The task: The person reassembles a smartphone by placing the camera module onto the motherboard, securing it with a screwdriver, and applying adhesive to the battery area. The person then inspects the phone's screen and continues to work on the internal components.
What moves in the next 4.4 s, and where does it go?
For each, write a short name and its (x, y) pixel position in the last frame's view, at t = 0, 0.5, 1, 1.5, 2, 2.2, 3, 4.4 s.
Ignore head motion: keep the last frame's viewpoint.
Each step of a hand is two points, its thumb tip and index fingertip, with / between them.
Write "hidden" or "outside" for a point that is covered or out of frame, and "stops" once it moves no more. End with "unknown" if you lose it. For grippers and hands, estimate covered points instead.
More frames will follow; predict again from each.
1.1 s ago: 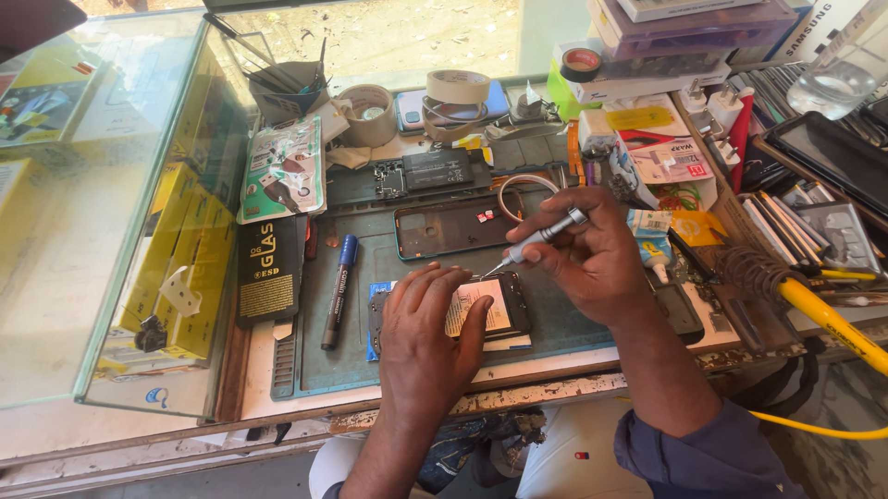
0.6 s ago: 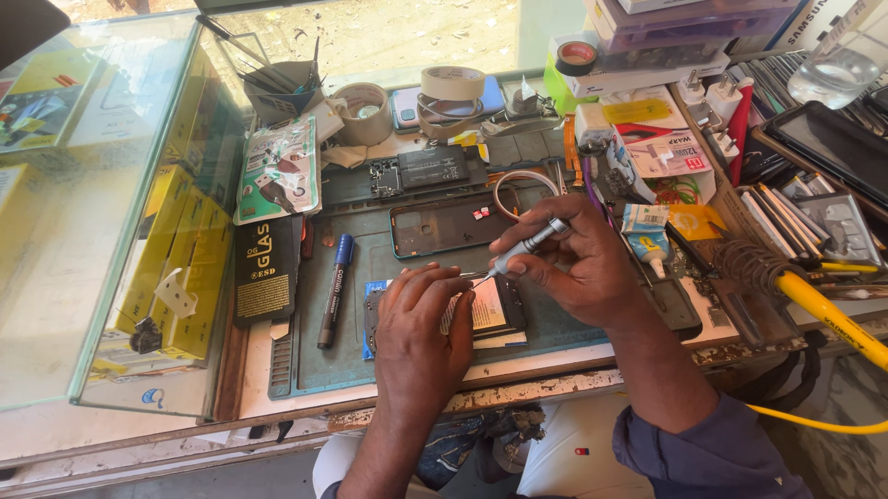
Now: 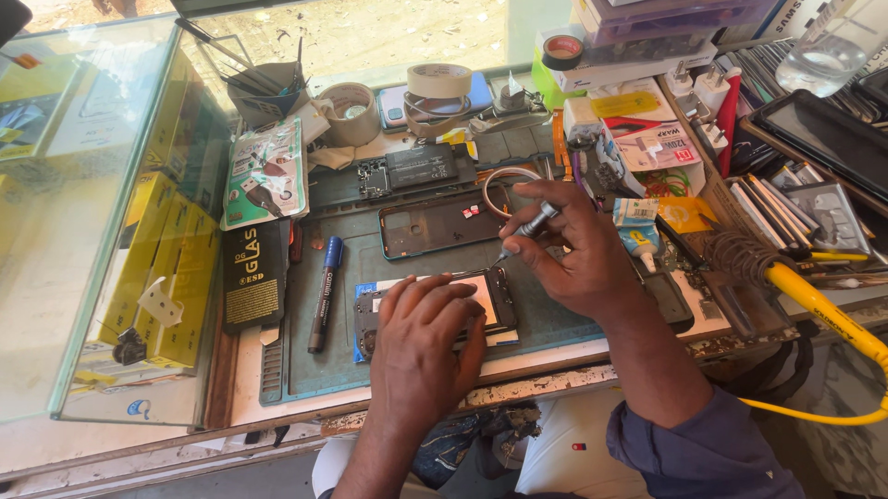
silver precision screwdriver: (524, 233) (517, 235) (515, 238) (502, 235) (497, 238) (493, 234) (498, 236) (511, 264)
left hand: (476, 321)/(472, 310) (483, 338)/(477, 326) (482, 339)/(477, 324) (480, 337)/(474, 325) (479, 337)/(471, 327) (477, 338)/(469, 329) (479, 338)/(470, 331) (469, 318)/(472, 309)
right hand: (510, 243)/(522, 189) (501, 250)/(501, 197) (504, 252)/(497, 202) (487, 251)/(469, 190) (480, 252)/(464, 188) (478, 251)/(463, 183) (487, 252)/(482, 195) (505, 286)/(506, 221)

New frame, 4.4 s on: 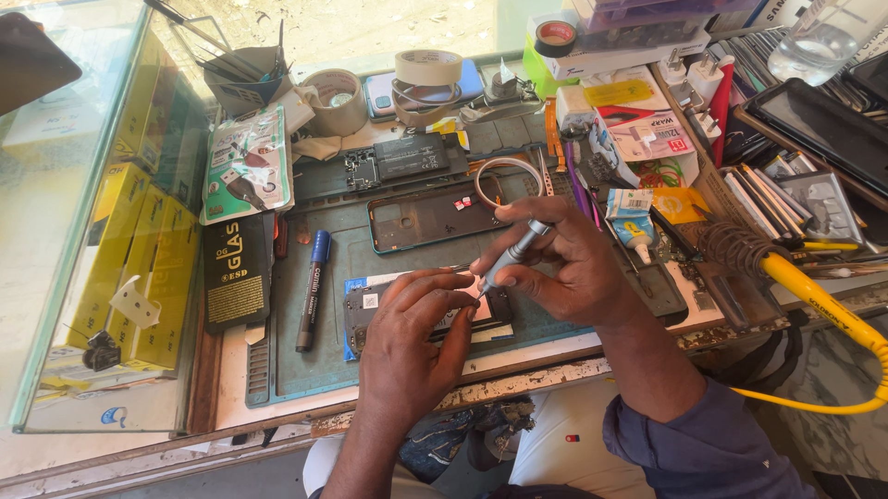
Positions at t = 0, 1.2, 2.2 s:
silver precision screwdriver: (511, 256) (510, 282) (510, 283)
left hand: (467, 312)/(469, 304) (465, 317)/(471, 285) (467, 316)/(475, 285)
right hand: (504, 279)/(505, 212) (500, 317)/(484, 252) (509, 313)/(499, 239)

